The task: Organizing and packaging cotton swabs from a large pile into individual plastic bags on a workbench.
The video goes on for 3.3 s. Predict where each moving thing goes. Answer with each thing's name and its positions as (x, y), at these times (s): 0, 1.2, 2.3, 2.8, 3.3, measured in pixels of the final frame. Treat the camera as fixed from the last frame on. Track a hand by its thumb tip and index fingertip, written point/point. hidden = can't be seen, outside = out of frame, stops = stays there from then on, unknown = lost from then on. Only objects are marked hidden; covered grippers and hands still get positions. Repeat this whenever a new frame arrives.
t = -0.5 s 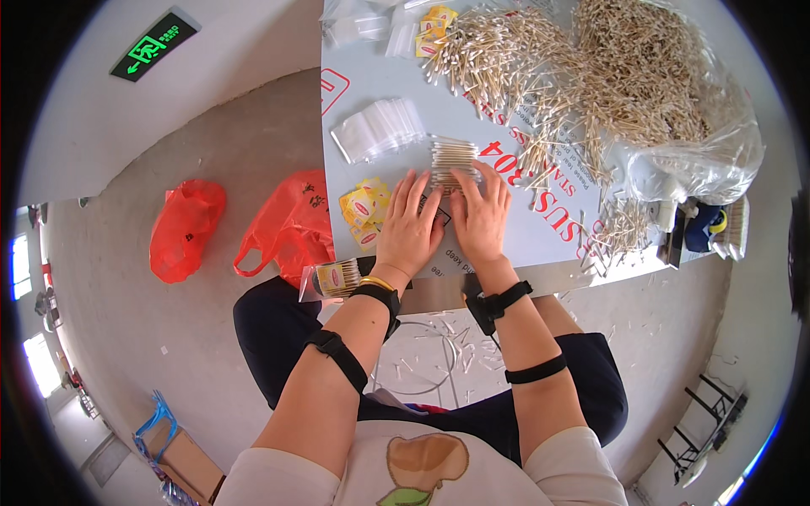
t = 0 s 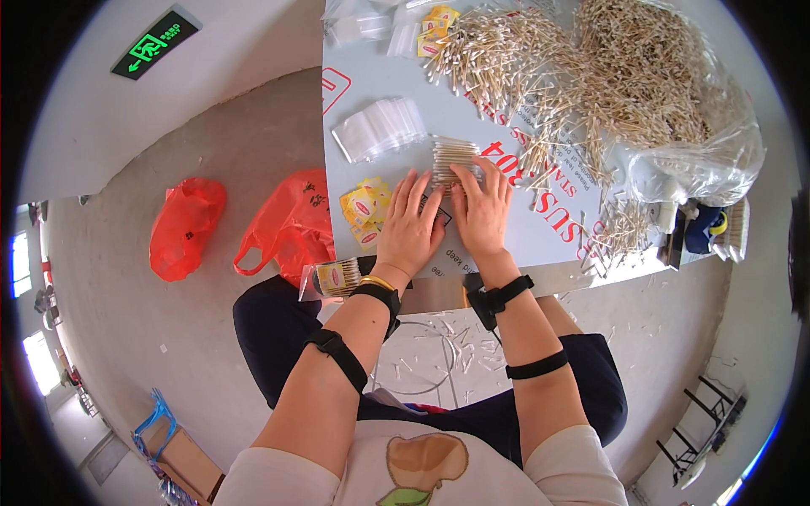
bunch of aligned cotton swabs: (452, 175) (451, 185) (446, 201) (448, 202) (452, 202)
right hand: (456, 187)/(457, 165) (464, 178)/(461, 172) (463, 184)/(462, 179) (467, 194)/(466, 188) (468, 192)/(469, 189)

